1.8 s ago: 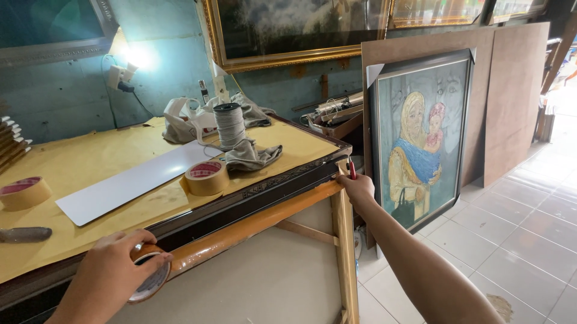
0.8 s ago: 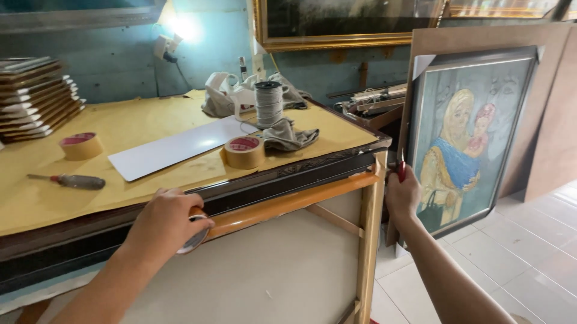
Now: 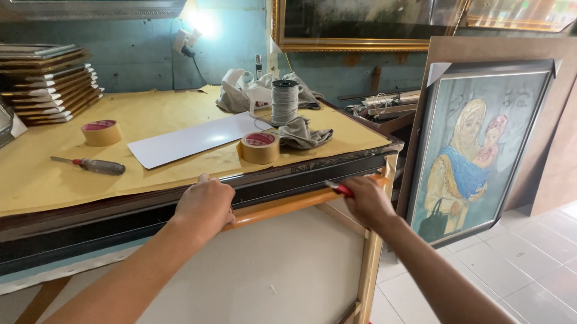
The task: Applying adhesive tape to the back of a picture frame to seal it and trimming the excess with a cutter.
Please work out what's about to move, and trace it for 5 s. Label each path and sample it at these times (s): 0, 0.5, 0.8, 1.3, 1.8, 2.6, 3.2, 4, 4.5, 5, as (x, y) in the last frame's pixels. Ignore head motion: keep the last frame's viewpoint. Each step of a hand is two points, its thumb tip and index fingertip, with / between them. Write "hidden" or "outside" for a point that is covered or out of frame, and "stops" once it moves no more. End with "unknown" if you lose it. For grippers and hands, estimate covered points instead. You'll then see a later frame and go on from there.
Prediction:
brown packing tape roll: (222, 219) (226, 220) (187, 217) outside outside outside outside outside outside outside
red-handled cutter: (341, 189) (318, 200) (321, 195) (321, 186) (84, 263) outside outside outside outside outside
left hand: (231, 221)/(222, 213) (232, 220)/(224, 211) (179, 228)/(183, 190) outside outside outside outside outside outside outside
right hand: (346, 197)/(340, 189) (324, 205)/(315, 195) (318, 203)/(317, 197) (315, 194)/(315, 197) (92, 268)/(67, 270) outside outside outside outside outside

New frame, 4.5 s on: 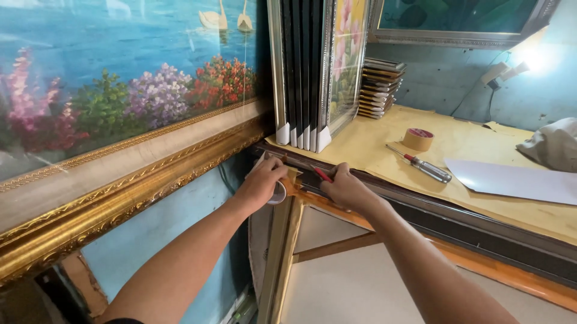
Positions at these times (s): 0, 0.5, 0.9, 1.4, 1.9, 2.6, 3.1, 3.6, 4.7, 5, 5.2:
brown packing tape roll: (278, 189) (283, 188) (285, 188) (280, 193) (291, 156) (356, 147) stops
red-handled cutter: (323, 176) (324, 192) (323, 190) (333, 191) (331, 164) (379, 144) (379, 143) stops
left hand: (278, 178)/(286, 179) (284, 176)/(292, 179) (292, 177)/(294, 178) (272, 183)/(278, 180) (281, 152)/(282, 150) (300, 181)/(291, 194) (300, 189)/(297, 193) (297, 202)/(291, 210) (303, 198)/(305, 195) (302, 198)/(305, 196) (302, 194)/(300, 199)
right hand: (325, 185)/(332, 179) (309, 189)/(314, 193) (308, 190)/(312, 195) (309, 193)/(317, 195) (307, 170)/(312, 155) (360, 152)/(366, 155) (362, 152)/(367, 154) (361, 152)/(365, 155) (365, 152)/(370, 153) stops

